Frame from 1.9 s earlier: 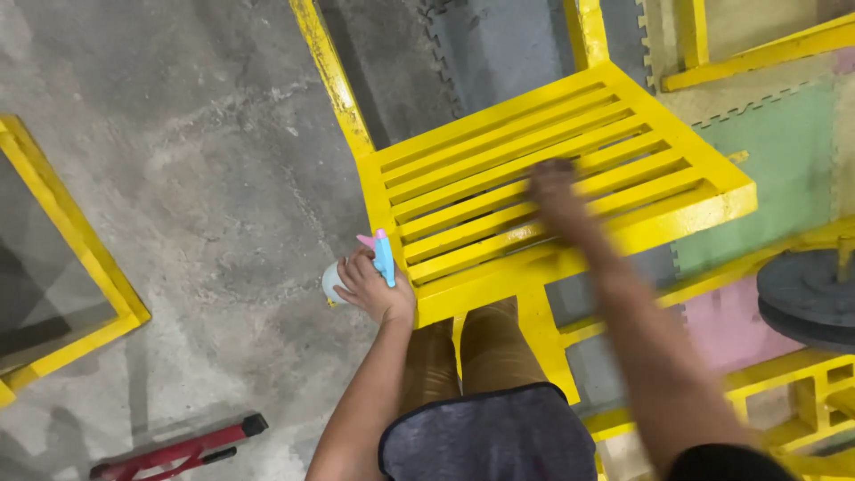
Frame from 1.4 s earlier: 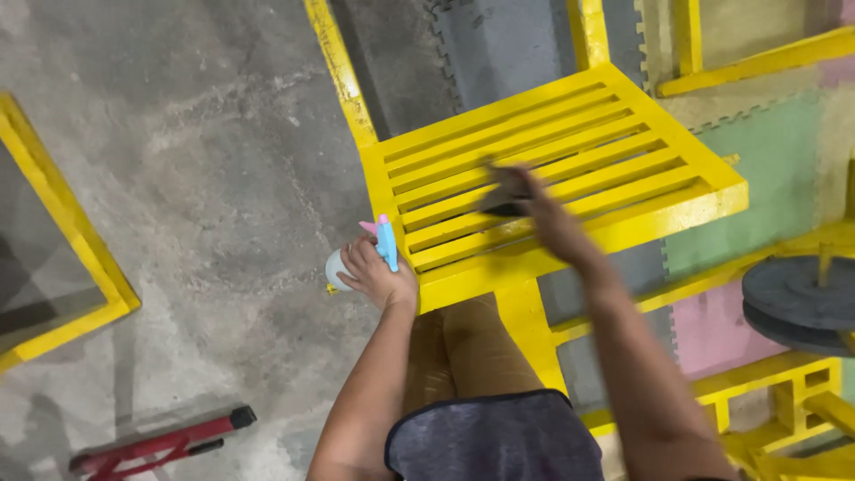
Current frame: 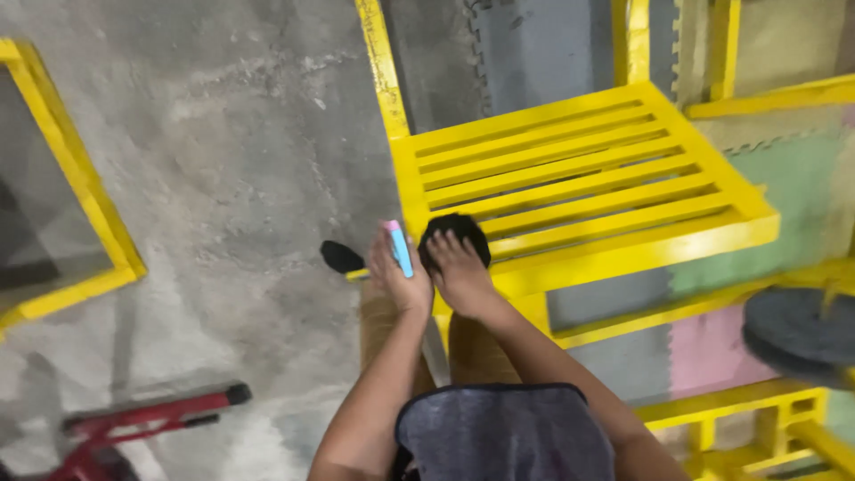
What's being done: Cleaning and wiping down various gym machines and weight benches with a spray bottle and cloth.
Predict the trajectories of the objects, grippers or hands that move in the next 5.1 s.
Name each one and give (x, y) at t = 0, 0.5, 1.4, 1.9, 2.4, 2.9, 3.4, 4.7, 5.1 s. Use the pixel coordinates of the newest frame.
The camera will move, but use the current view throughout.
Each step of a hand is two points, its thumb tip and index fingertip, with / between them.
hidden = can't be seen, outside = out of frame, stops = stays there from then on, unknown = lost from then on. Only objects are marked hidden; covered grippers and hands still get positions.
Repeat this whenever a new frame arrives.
white spray bottle with blue and pink trigger: (395, 254) (293, 263) (256, 198) (272, 40) outside outside outside outside outside
black cleaning cloth: (454, 238) (427, 195) (436, 179) (407, 133) outside (394, 76) outside outside outside
left hand: (409, 238)/(381, 223) (314, 270)/(313, 238) (277, 209)/(281, 172) (287, 57)/(295, 21) outside outside outside outside outside
right hand: (442, 277)/(435, 241) (404, 214)/(405, 183) (405, 184)/(424, 156) (397, 92)/(424, 93) outside (401, 62)/(400, 79) outside outside outside

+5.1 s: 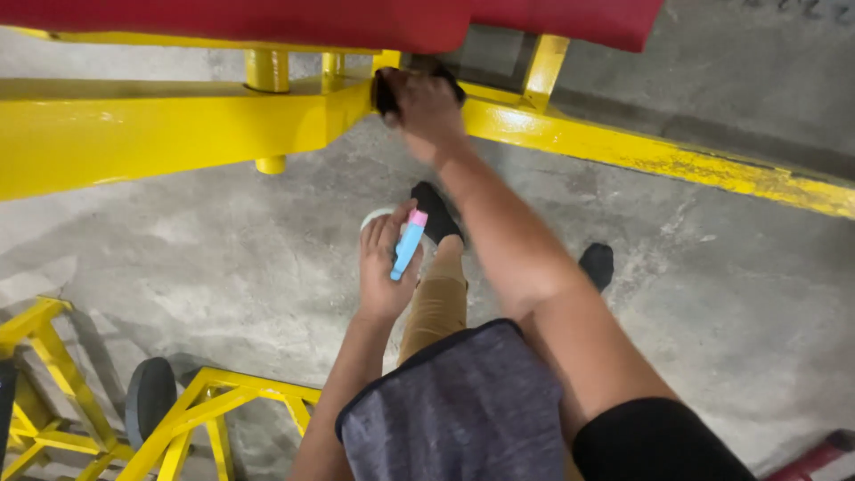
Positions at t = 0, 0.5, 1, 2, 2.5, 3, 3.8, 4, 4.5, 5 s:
white spray bottle with blue and pink trigger: (395, 239) (523, 296) (544, 393) outside hidden outside outside outside hidden hidden
black cleaning cloth: (417, 91) (771, 168) (622, 318) hidden hidden hidden outside hidden outside hidden
left hand: (416, 244)/(412, 203) (542, 297)/(548, 257) (600, 394)/(590, 353) outside unknown
right hand: (388, 115)/(387, 70) (758, 157)/(762, 161) (689, 310)/(633, 294) unknown

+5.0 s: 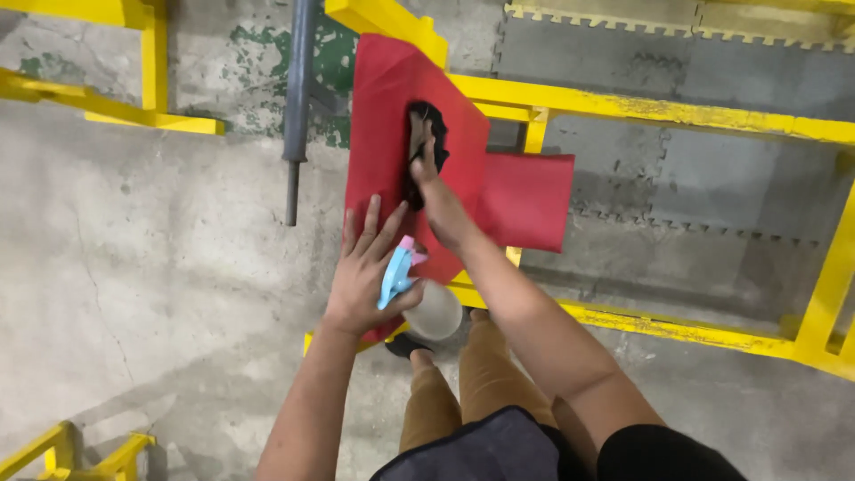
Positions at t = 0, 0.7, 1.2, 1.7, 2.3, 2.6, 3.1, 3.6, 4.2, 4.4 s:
white spray bottle with blue and pink trigger: (419, 295) (430, 282) (434, 262) (432, 271) (426, 285) (419, 307) (341, 444) (253, 452) (301, 405) (292, 413)
black cleaning cloth: (425, 147) (436, 152) (490, 120) (466, 258) (466, 209) (455, 257) (433, 312) (349, 354) (376, 331) (370, 323)
left hand: (423, 285)/(418, 252) (424, 274)/(421, 236) (427, 265)/(425, 216) (423, 267)/(421, 221) (421, 274)/(414, 220) (420, 298)/(415, 240) (341, 438)/(350, 416) (262, 450)/(272, 417) (315, 409)/(309, 374) (312, 399)/(302, 360)
right hand: (424, 157)/(427, 129) (429, 177)/(443, 142) (489, 120)/(489, 113) (463, 246)/(458, 243) (457, 210)/(455, 203) (445, 279)/(438, 265) (450, 322)/(427, 306) (335, 388)/(339, 351) (368, 340)/(386, 316) (371, 331)/(373, 324)

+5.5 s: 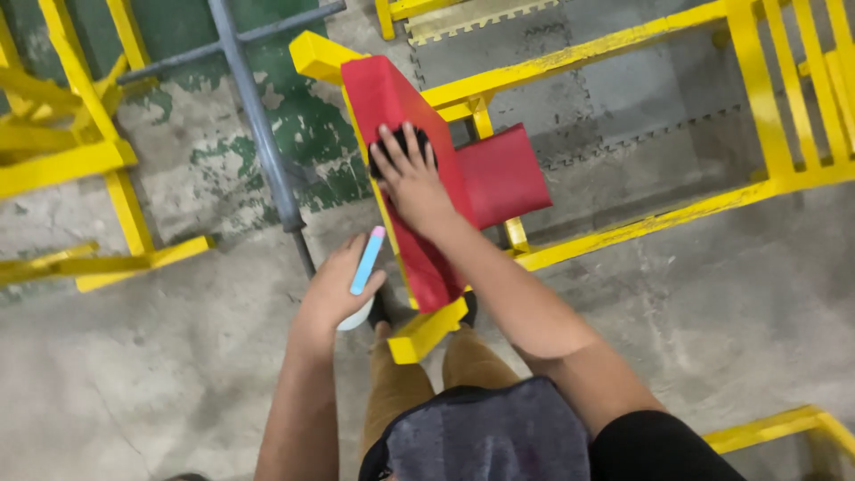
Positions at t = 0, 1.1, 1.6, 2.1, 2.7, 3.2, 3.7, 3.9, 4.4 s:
white spray bottle with blue and pink trigger: (361, 285) (304, 245) (305, 265) (336, 266) (333, 296) (351, 347) (313, 413) (278, 423) outside
black cleaning cloth: (398, 151) (376, 184) (370, 150) (406, 267) (395, 248) (421, 322) (363, 377) (315, 386) outside
left hand: (383, 276)/(370, 240) (313, 258)/(322, 225) (314, 278)/(327, 247) (344, 280)/(357, 248) (346, 313)/(360, 282) (375, 351)/(383, 325) (334, 413)/(332, 387) (297, 425)/(294, 401) outside
right hand: (384, 184)/(375, 142) (372, 212)/(370, 178) (366, 174)/(364, 138) (400, 287)/(400, 257) (393, 271)/(391, 242) (420, 333)/(417, 310) (372, 376)/(363, 357) (325, 392)/(320, 368) outside

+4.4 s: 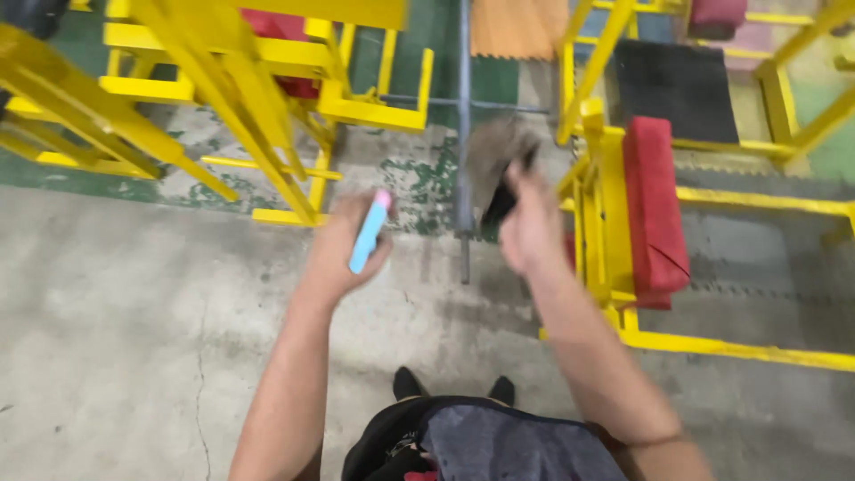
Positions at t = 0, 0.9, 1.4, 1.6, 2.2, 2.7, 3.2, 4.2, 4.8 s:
white spray bottle with blue and pink trigger: (366, 238) (161, 85) (158, 85) (169, 86) (175, 86) outside (2, 72) (40, 68) (44, 67)
black cleaning cloth: (497, 167) outside outside outside outside outside outside outside outside
left hand: (382, 239)/(387, 211) (166, 27)/outside (158, 17)/outside (165, 11)/outside (175, 29)/outside outside (16, 2)/outside (57, 13)/outside (56, 12)/outside
right hand: (513, 171)/(510, 152) (342, 55)/outside outside outside (328, 37)/outside outside outside outside outside

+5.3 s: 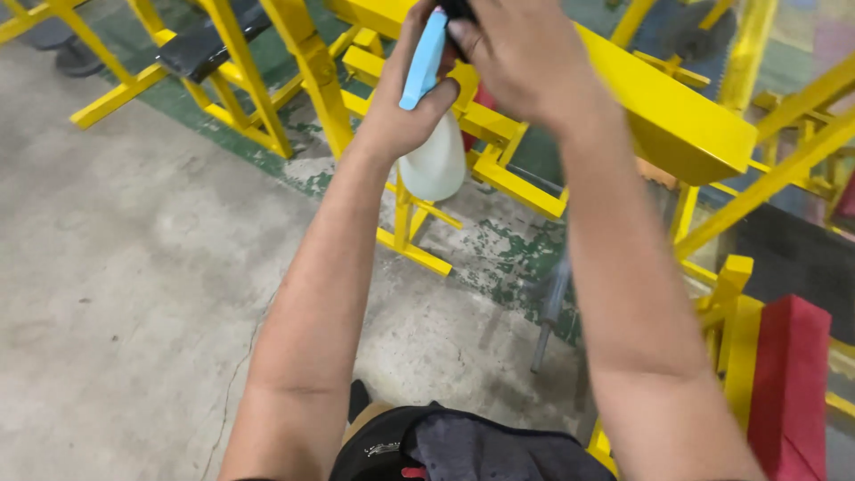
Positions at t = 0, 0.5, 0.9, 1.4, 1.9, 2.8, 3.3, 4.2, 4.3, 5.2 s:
white spray bottle with blue and pink trigger: (432, 134) (439, 146) (543, 195) (555, 184) (568, 185) (535, 177) (432, 212) (430, 140) (433, 144) (432, 185)
black cleaning cloth: (701, 81) (715, 74) (727, 67) (794, 119) (707, 40) (676, 90) (767, 88) (509, 97) (507, 111) (515, 137)
left hand: (450, 85)/(428, 3) (461, 113)/(458, 9) (597, 140)/(644, 38) (604, 152)/(647, 70) (612, 155)/(658, 64) (577, 150)/(622, 69) (447, 183)/(454, 141) (454, 130)/(467, 80) (456, 134)/(470, 83) (458, 179)/(477, 149)

